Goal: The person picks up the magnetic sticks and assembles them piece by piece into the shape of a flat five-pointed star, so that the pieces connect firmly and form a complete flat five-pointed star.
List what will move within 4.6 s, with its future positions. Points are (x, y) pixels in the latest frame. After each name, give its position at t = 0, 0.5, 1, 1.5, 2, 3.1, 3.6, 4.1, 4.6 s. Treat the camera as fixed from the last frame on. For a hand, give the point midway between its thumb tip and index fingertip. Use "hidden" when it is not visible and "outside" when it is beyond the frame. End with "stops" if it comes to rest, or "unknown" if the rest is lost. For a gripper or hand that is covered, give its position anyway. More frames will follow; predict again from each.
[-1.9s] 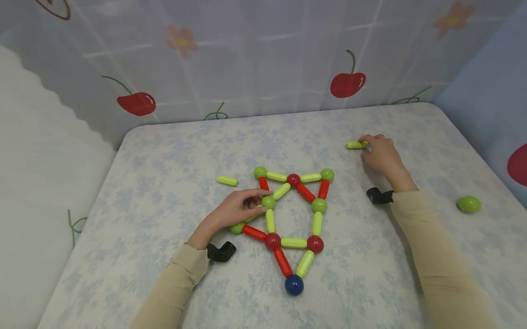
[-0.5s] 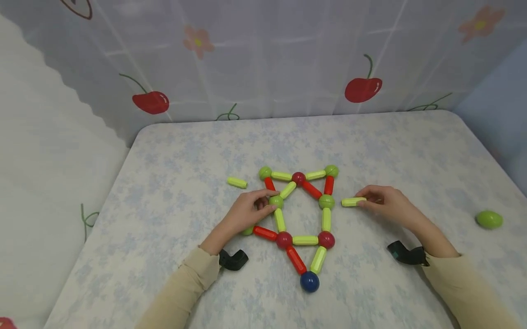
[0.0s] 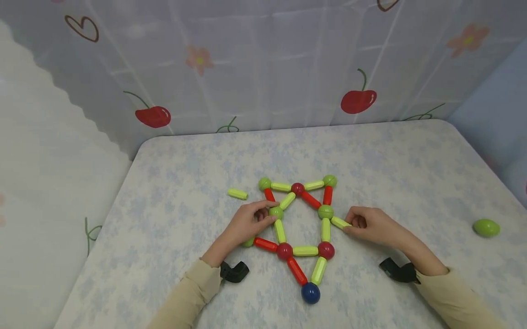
lime green magnetic stick: (340, 223) (339, 223) (337, 218) (337, 209) stops
lime green magnetic stick: (237, 194) (237, 194) (237, 194) (238, 197) (279, 214) (346, 228) stops
green magnetic ball: (486, 228) (486, 228) (486, 228) (486, 228) (486, 228) (486, 228) (486, 228) (473, 221) (463, 216)
left hand: (281, 213) (281, 212) (266, 200) (242, 197) (279, 217) (270, 216) (276, 217) stops
right hand: (348, 228) (346, 229) (343, 223) (342, 212) (324, 212) (351, 226) (349, 224) unknown

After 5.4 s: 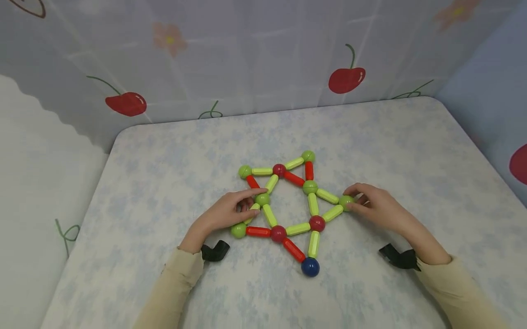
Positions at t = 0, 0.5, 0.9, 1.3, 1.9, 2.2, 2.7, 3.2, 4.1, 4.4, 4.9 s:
lime green magnetic stick: (327, 196) (327, 196) (326, 196) (327, 195) (326, 194) (323, 190) (324, 185) (320, 173) (320, 172) stops
lime green magnetic stick: (333, 214) (333, 214) (333, 214) (333, 214) (331, 212) (328, 207) (331, 201) (331, 186) (330, 185) (327, 191) (324, 188)
green magnetic ball: (347, 202) (347, 205) (344, 202) (346, 201) (345, 201) (342, 196) (343, 188) (337, 172) (337, 172) (338, 171) (334, 168)
left hand: (264, 205) (266, 205) (266, 204) (265, 204) (253, 217) (250, 219) (245, 177) (244, 189) (255, 190) (274, 211) (271, 208)
right hand: (345, 203) (341, 203) (333, 201) (334, 199) (340, 203) (335, 199) (340, 191) (340, 172) (339, 186) (327, 194) (321, 188)

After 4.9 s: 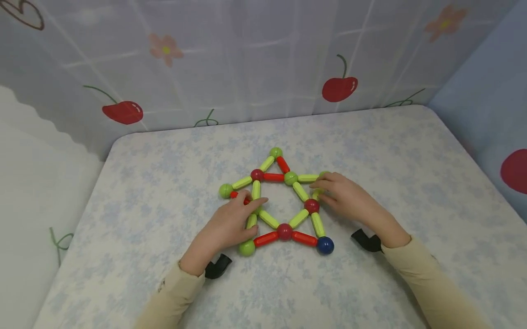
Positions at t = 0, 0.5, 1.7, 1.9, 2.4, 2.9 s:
left hand: (264, 215) (261, 217) (214, 176) (204, 171) (233, 180) (250, 189)
right hand: (314, 195) (296, 194) (348, 156) (359, 149) (327, 174) (307, 185)

